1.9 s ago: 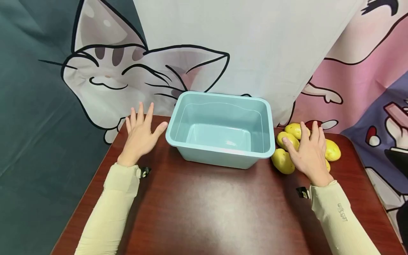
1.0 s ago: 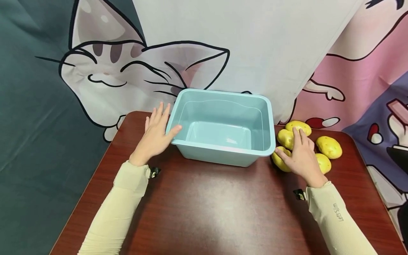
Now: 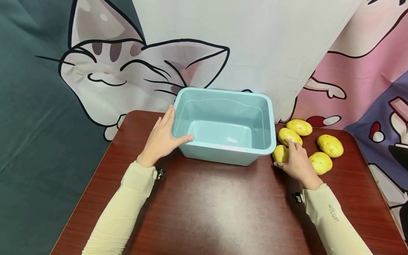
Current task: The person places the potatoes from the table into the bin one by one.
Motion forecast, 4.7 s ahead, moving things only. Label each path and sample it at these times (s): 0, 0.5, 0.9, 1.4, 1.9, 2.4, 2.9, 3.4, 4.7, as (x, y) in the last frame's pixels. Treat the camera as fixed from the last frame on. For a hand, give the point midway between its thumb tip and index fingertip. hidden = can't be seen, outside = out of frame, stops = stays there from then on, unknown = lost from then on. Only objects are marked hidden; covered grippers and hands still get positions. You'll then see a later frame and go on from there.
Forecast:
yellow potato: (282, 155) (282, 155) (281, 154) (283, 150) (285, 146) (286, 143) (287, 139) (287, 136) (288, 125)
right hand: (281, 152) (280, 154) (281, 153) (282, 148) (284, 144) (286, 140) (286, 137) (287, 133) (289, 122)

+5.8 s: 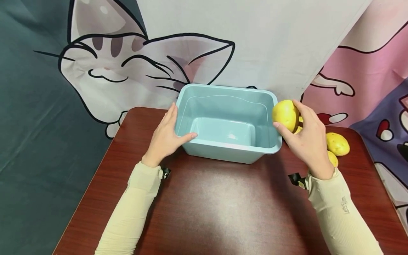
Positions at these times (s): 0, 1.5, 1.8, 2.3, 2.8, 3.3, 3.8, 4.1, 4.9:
yellow potato: (286, 116) (258, 122) (255, 125) (249, 134) stops
right hand: (285, 112) (254, 119) (252, 120) (260, 119) (270, 117) (286, 117) (295, 121) (300, 125) (310, 133)

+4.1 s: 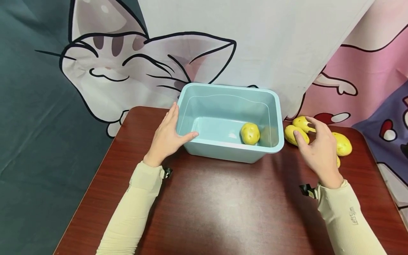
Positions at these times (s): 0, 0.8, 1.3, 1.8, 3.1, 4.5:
yellow potato: (338, 161) (338, 161) (338, 161) (338, 161) (323, 160) (323, 160)
right hand: (302, 125) (312, 133) (317, 140) (320, 147) (325, 155) (326, 156)

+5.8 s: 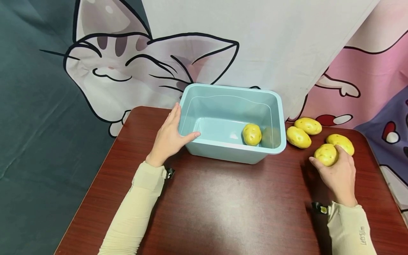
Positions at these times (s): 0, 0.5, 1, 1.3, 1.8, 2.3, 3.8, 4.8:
yellow potato: (326, 155) (326, 152) (324, 150) (323, 148) (321, 146) (319, 142) (312, 132) (302, 125)
right hand: (326, 152) (326, 149) (324, 146) (323, 145) (321, 142) (317, 138) (309, 129) (299, 123)

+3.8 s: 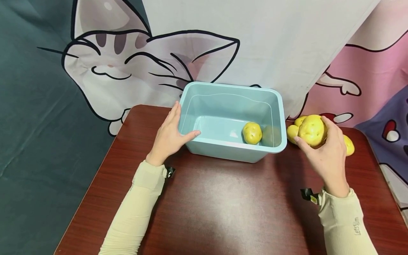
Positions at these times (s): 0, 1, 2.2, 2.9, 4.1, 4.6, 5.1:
yellow potato: (312, 131) (303, 124) (283, 119) (272, 121) (254, 142) stops
right hand: (310, 128) (300, 121) (279, 118) (268, 120) (263, 123) (266, 122) (275, 119)

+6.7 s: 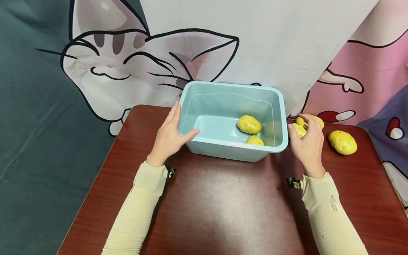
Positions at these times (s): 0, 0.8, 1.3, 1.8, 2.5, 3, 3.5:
right hand: (296, 119) (297, 124) (298, 126) (298, 129) (298, 131) stops

